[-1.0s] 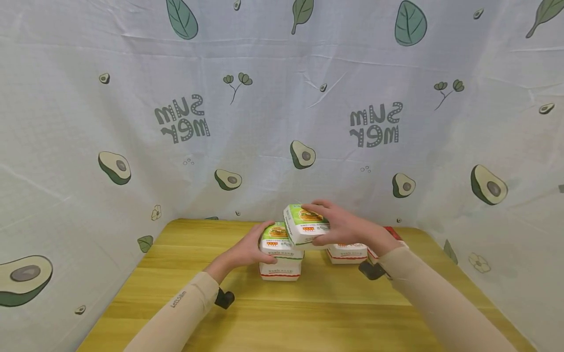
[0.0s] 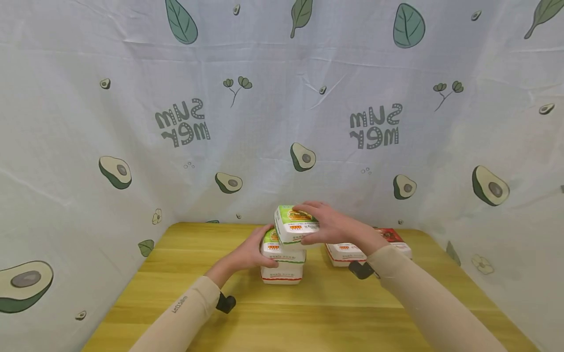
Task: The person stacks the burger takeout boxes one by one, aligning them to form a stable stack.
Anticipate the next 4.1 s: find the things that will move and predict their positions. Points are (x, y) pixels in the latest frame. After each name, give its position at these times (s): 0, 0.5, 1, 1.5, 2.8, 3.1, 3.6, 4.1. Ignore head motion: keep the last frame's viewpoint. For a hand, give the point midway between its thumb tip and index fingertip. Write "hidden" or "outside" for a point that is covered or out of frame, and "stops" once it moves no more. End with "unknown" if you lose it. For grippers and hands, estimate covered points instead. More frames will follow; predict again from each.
green and white burger box: (297, 226) (295, 227) (291, 227) (287, 227) stops
left hand: (287, 244) (287, 245) (288, 245) (288, 246) (287, 244) (286, 244) (287, 242) (281, 227)
right hand: (307, 226) (304, 228) (299, 228) stops

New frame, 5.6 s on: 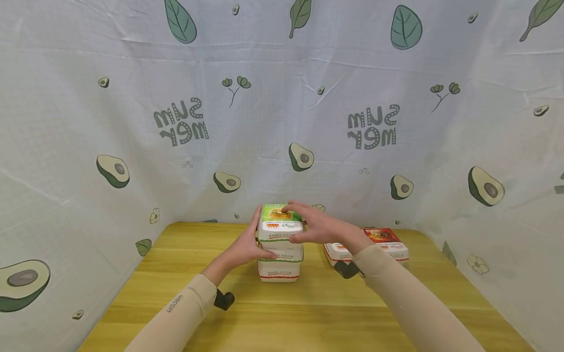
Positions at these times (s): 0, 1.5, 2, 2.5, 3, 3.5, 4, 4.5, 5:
left hand: (278, 229) (285, 217) (288, 221) stops
right hand: (296, 227) (296, 225) (295, 226) (300, 225) (323, 217) (348, 219) (367, 227) (375, 232) (379, 238)

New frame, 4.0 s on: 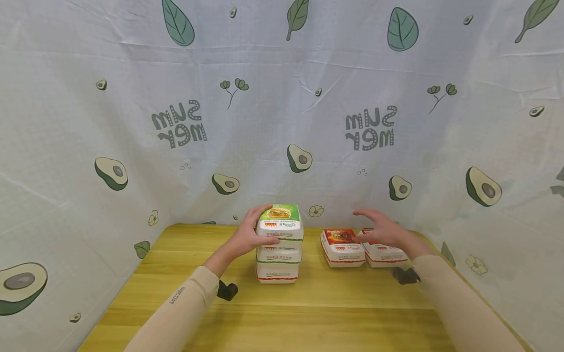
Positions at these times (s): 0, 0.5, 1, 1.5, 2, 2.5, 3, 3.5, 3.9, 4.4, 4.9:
red and white burger box: (384, 249) (384, 249) (384, 249) (384, 249) (381, 247) (384, 251) (384, 252) (385, 253) (388, 251) (390, 245) (386, 236)
right hand: (365, 228) (374, 232) (378, 238) (383, 246) (386, 250) (392, 256) (391, 256) (393, 257) (397, 253) (399, 246) (396, 238)

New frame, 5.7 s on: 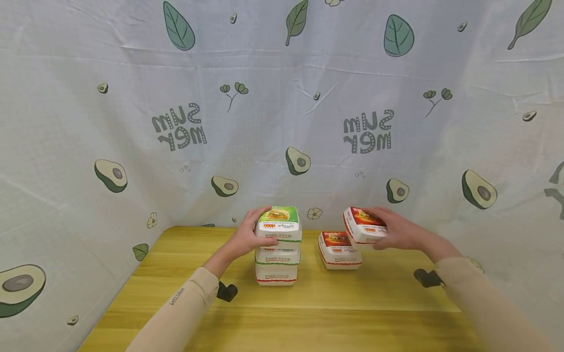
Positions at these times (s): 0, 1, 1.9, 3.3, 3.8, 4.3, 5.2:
red and white burger box: (367, 227) (351, 219) (329, 212) (296, 204) (290, 204) (284, 205) (278, 205)
right hand: (378, 230) (364, 221) (340, 214) (306, 205) (299, 205) (293, 205) (286, 205)

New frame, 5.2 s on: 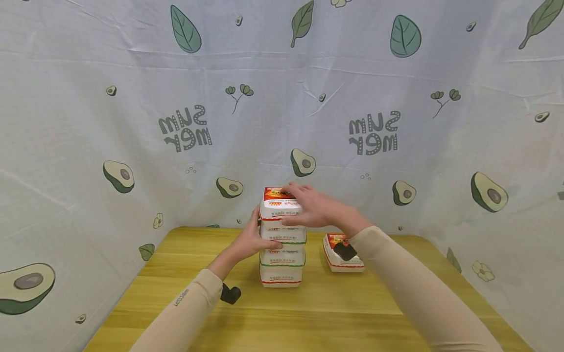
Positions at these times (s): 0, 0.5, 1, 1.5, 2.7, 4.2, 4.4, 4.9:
left hand: (285, 223) (285, 223) (283, 218) (282, 218) (281, 202) stops
right hand: (291, 206) (292, 206) (293, 206) (292, 206) (292, 206) (345, 220) (348, 223) (350, 233)

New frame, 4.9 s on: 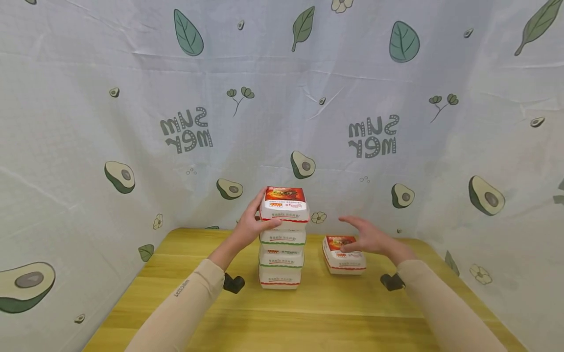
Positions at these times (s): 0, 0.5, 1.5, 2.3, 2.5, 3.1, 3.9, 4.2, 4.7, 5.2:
red and white burger box: (344, 254) (344, 254) (344, 255) (344, 254) (343, 254) (347, 250) (349, 238) (349, 232) (348, 223) (343, 211)
right hand: (349, 235) (349, 243) (349, 253) (351, 257) (351, 256) (355, 251) (357, 239) (358, 234) (357, 225) (353, 212)

